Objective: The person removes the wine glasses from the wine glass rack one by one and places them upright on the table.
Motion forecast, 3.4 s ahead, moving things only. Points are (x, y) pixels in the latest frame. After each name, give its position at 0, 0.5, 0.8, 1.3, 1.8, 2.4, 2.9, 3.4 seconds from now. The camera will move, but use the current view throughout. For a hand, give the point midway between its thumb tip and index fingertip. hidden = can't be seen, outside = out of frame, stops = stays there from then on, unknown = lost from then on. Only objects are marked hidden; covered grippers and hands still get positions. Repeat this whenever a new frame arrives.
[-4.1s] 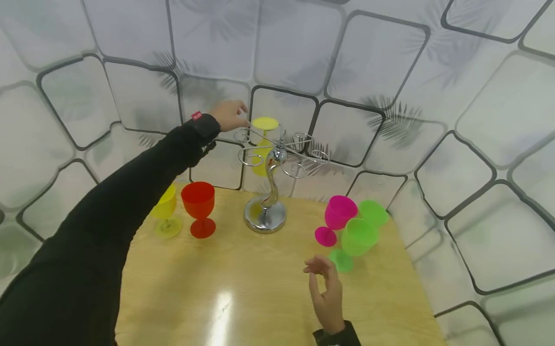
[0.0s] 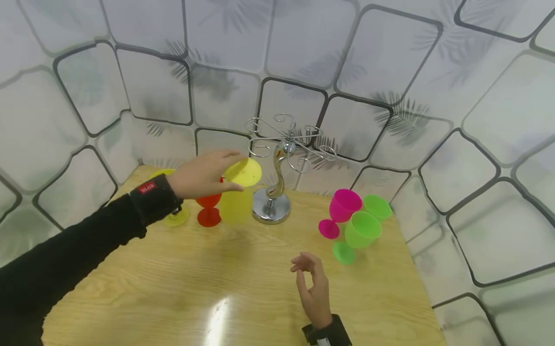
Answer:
yellow plastic wine glass: hidden (264, 245) (273, 242) (281, 237) (287, 249) (268, 255) (211, 236) (181, 218)

